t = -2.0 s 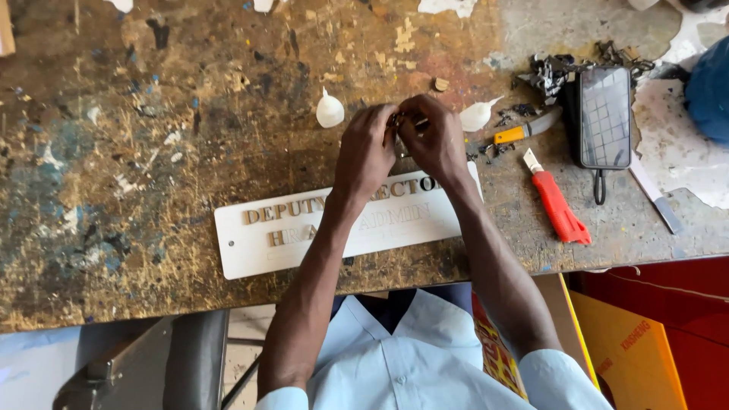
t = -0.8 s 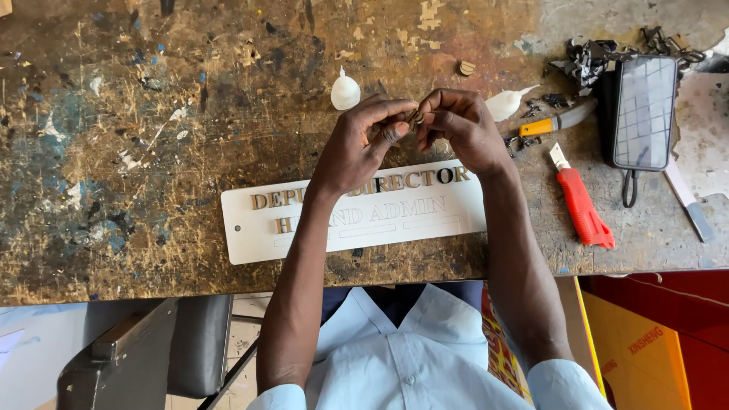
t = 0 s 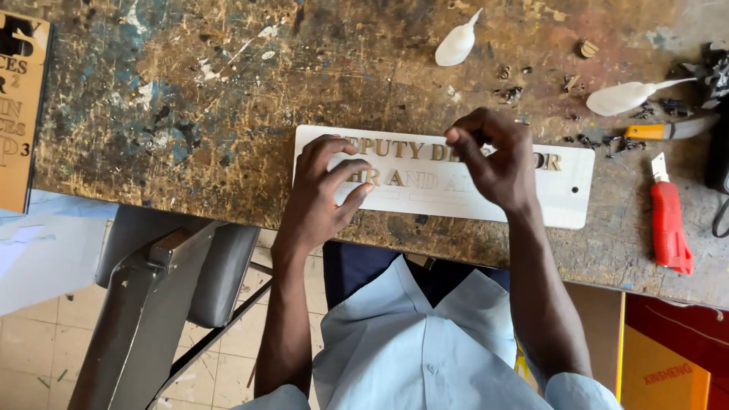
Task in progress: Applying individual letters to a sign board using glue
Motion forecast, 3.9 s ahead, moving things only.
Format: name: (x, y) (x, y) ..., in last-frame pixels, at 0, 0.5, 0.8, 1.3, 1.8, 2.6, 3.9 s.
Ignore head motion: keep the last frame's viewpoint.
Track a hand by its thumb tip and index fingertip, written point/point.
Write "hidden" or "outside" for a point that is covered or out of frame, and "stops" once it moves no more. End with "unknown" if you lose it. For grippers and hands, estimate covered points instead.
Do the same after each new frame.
left hand: (368, 186)/(367, 171) (370, 187)/(367, 174) (368, 189)/(368, 173) (368, 187)/(369, 173) (369, 187)/(368, 172) (374, 187)/(369, 167) (555, 95)/(579, 75)
right hand: (447, 128)/(450, 137) (450, 142)/(451, 150) (451, 153)/(451, 160) (443, 156)/(441, 162) (444, 158)/(443, 164) (445, 162)/(443, 167) (658, 116)/(652, 109)

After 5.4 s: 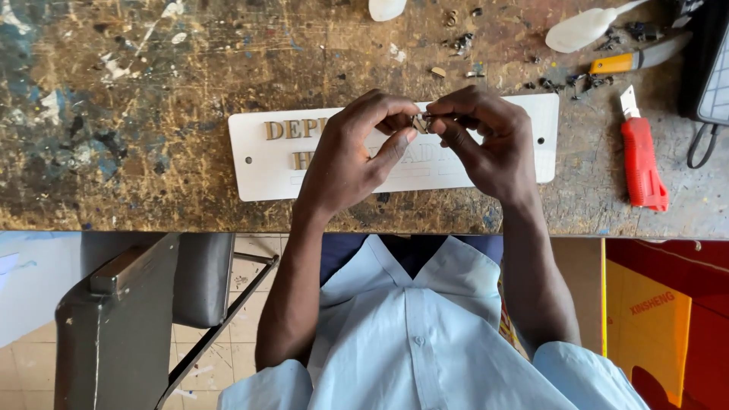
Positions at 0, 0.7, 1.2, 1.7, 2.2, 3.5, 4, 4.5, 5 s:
gold letter N: (420, 122) (352, 174) (359, 157) (359, 156) (359, 156) (368, 165) (372, 166) (361, 157) (359, 156)
left hand: (412, 132)/(418, 113) (345, 191)/(342, 169) (353, 176)/(344, 159) (354, 172)/(347, 154) (353, 170)/(348, 154) (371, 164)/(367, 122) (343, 154)/(346, 126) (358, 170)/(353, 149) (362, 174)/(356, 149)
right hand: (433, 123)/(432, 112) (365, 187)/(362, 168) (376, 162)/(369, 145) (376, 164)/(369, 145) (375, 162)/(370, 145) (383, 184)/(375, 163) (385, 175)/(378, 155) (372, 165)/(369, 149) (373, 166)/(369, 148)

